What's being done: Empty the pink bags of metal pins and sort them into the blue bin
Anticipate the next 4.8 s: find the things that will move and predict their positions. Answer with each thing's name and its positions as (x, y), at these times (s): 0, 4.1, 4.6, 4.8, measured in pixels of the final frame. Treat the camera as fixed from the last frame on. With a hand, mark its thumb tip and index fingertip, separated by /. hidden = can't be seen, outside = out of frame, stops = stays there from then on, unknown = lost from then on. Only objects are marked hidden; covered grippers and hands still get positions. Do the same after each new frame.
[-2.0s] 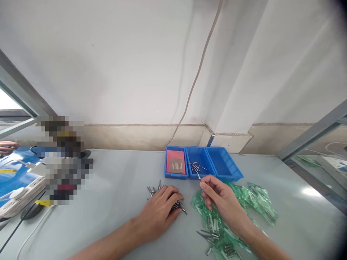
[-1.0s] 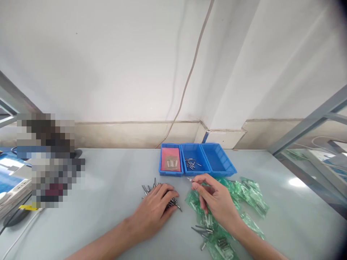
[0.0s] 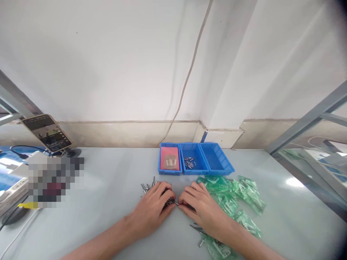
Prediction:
metal pin: (177, 204) (191, 183) stops
right hand: (181, 205)/(184, 209) (193, 183)/(187, 182) stops

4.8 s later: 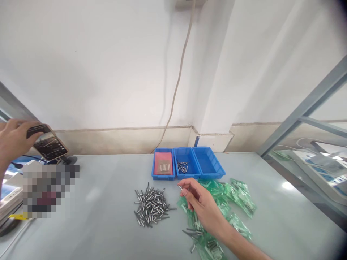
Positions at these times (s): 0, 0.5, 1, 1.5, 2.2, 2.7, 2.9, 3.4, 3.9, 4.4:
metal pin: hidden hidden hidden hidden hidden hidden hidden hidden (173, 195) (182, 185)
right hand: (181, 186)/(178, 187) (183, 181)/(181, 187) (183, 182)/(183, 195) (182, 189)/(185, 192) (192, 173)/(190, 178) (172, 214)/(172, 204) (174, 205)/(174, 206) (177, 196)/(174, 200) (178, 194)/(177, 199) (188, 177)/(191, 186)

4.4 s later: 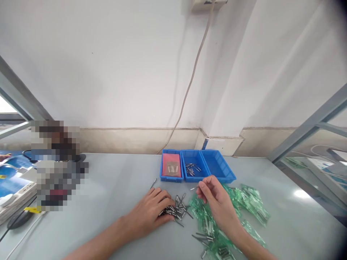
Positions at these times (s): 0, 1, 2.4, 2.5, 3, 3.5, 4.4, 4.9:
metal pin: (194, 188) (198, 182) (197, 187) (197, 187) (193, 189) (189, 188) (193, 182) (196, 189)
right hand: (200, 181)/(203, 191) (200, 183)/(195, 187) (197, 186)/(195, 193) (197, 188)/(195, 193) (194, 190)/(195, 195) (194, 190)/(189, 193) (196, 186)/(194, 191) (194, 188)/(199, 195)

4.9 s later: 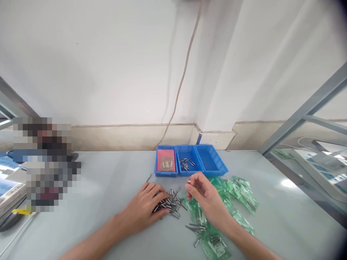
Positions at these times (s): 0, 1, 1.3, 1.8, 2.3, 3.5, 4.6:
metal pin: (189, 182) (184, 179) (182, 184) hidden hidden hidden hidden
left hand: (168, 209)/(170, 200) (168, 209)/(169, 201) (168, 209)/(169, 201) (168, 209)/(168, 200) (168, 208)/(165, 203) (167, 205)/(163, 205) (164, 200)/(162, 201)
right hand: (187, 182)/(192, 188) (188, 182)/(188, 185) (185, 187)/(189, 192) (189, 180)/(185, 177) (177, 204)/(176, 202) (182, 191)/(178, 186) (184, 187)/(180, 189)

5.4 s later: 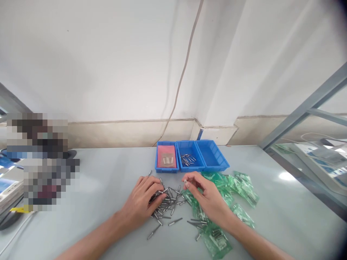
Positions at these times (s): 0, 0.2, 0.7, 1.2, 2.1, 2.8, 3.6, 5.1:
right hand: (187, 181)/(183, 183) (188, 180)/(185, 182) (187, 181)/(185, 183) (186, 181)/(183, 184) (187, 179)/(189, 185) (186, 180)/(188, 186) (188, 179)/(189, 186) (190, 179)/(192, 183)

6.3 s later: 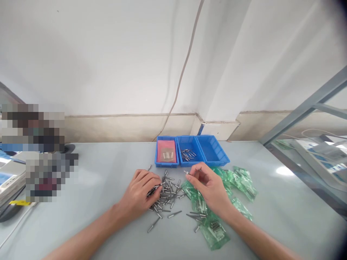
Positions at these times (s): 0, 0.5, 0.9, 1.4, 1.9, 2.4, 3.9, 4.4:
metal pin: (187, 173) (188, 166) (185, 170) hidden hidden hidden hidden hidden
metal pin: hidden hidden hidden hidden hidden (175, 192) (188, 171) (190, 167)
left hand: (159, 185)/(161, 188) (160, 184)/(162, 187) (160, 185)/(161, 186) (160, 184)/(161, 186) (160, 184)/(160, 187) (160, 184)/(161, 185) (169, 202)/(171, 181) (169, 201)/(168, 178)
right hand: (188, 174)/(192, 178) (190, 169)/(189, 174) (187, 172)/(187, 175) (190, 168)/(186, 166) (175, 198)/(174, 196) (177, 190)/(178, 194) (193, 170)/(191, 176) (192, 170)/(192, 173)

